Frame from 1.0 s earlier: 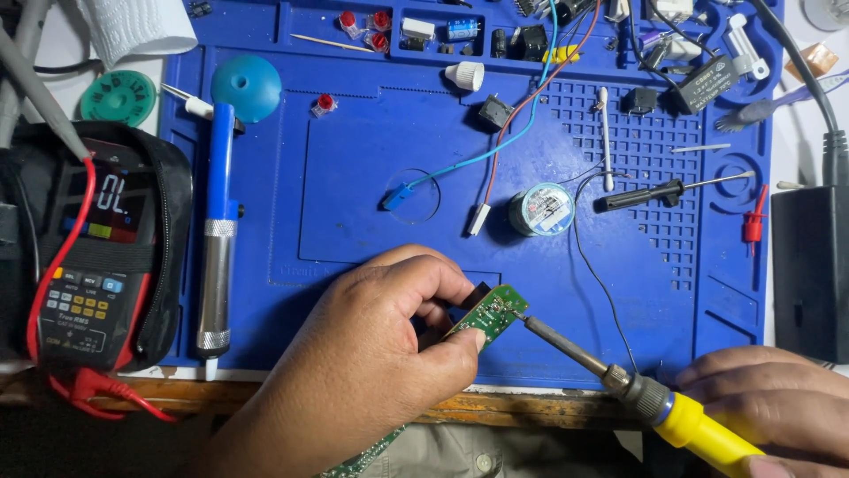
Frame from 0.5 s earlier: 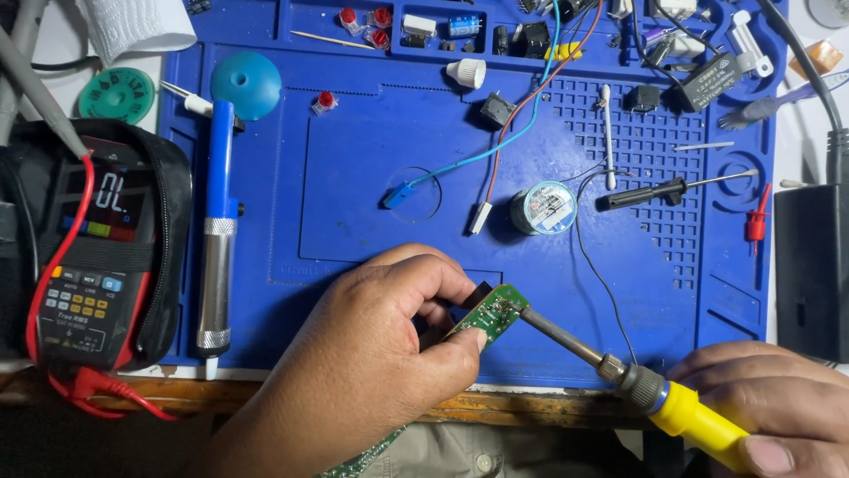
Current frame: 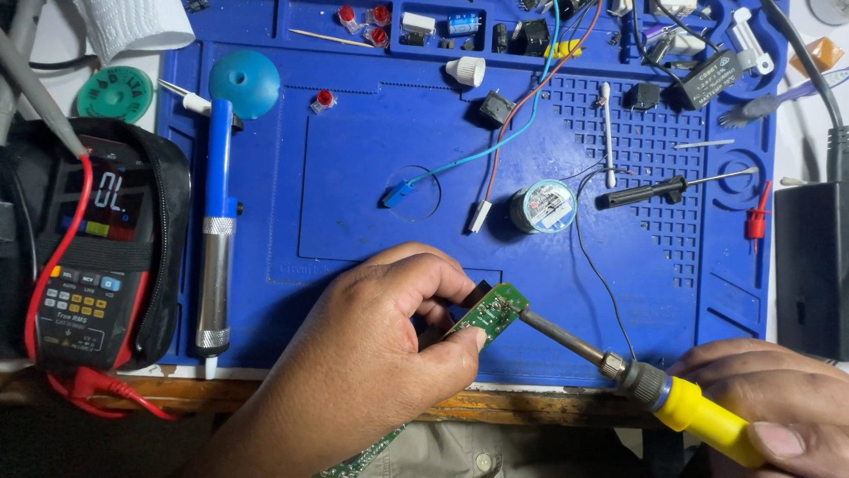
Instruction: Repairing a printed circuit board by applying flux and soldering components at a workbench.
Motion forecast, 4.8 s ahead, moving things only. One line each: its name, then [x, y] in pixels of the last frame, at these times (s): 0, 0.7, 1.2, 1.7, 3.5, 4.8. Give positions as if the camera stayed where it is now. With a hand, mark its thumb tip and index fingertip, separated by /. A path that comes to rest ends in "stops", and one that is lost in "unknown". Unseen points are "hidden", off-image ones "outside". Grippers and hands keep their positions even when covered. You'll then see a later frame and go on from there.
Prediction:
green printed circuit board: [480, 321] [482, 322] [484, 318] [478, 319] [470, 296] [475, 298]
soldering iron with yellow grip: [663, 396] [661, 396] [731, 351] [763, 264] [669, 349] [657, 362]
left hand: [472, 338]/[478, 317] [474, 339]/[478, 318] [474, 338]/[479, 318] [481, 328]/[477, 311] [468, 309]/[466, 285] [471, 309]/[465, 284]
right hand: [746, 413]/[691, 419] [745, 416]/[687, 423] [840, 416]/[806, 398] outside [771, 376]/[724, 357] [757, 389]/[712, 366]

